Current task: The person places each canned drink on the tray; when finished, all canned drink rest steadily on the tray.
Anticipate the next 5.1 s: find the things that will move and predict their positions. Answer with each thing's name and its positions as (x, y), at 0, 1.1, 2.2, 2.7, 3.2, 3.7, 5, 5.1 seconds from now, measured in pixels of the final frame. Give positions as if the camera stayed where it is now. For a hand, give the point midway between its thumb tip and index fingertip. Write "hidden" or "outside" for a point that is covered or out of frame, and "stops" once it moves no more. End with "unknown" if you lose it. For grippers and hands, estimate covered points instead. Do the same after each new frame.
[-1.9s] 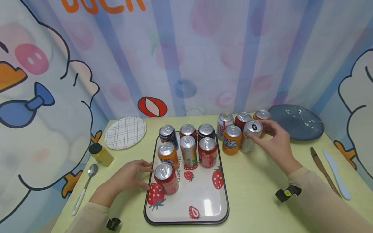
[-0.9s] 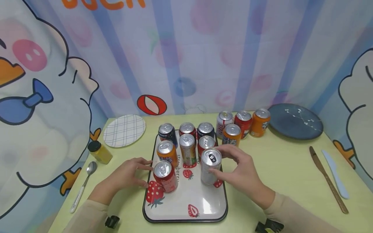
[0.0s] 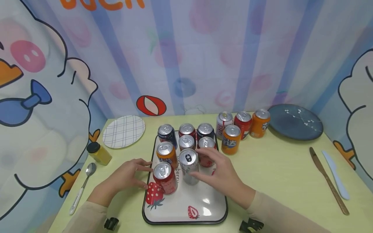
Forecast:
orange Fanta can: (231, 140) (231, 140) (219, 167) (210, 171) stops
orange soda can: (260, 123) (260, 123) (260, 123) (260, 123) (260, 123) (260, 123) (259, 156) (256, 161)
right hand: (193, 158) (229, 133) (218, 157) (208, 163) (219, 154) (252, 123) (255, 147) (252, 152)

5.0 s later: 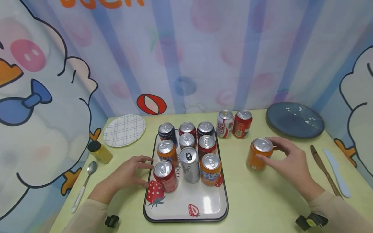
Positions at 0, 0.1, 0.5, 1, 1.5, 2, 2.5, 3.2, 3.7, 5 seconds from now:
orange soda can: (259, 154) (256, 159) (228, 179) (183, 195) (168, 199) stops
red cola can: (242, 124) (242, 124) (242, 124) (242, 124) (242, 124) (242, 124) (242, 124) (242, 124) (241, 123) (232, 184)
right hand: (255, 145) (252, 150) (225, 171) (181, 186) (167, 190) (174, 192) (221, 173) (245, 124) (238, 117) (229, 176)

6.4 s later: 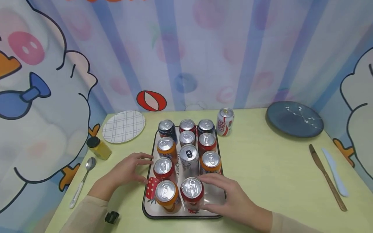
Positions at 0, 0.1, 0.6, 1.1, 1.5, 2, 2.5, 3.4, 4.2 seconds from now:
white and red Diet Coke can: (225, 122) (225, 122) (225, 122) (225, 122) (225, 123) (230, 132) (237, 165) (214, 190) (214, 189)
right hand: (199, 186) (204, 185) (231, 145) (231, 120) (223, 116) (228, 126) (235, 157) (213, 182) (236, 157)

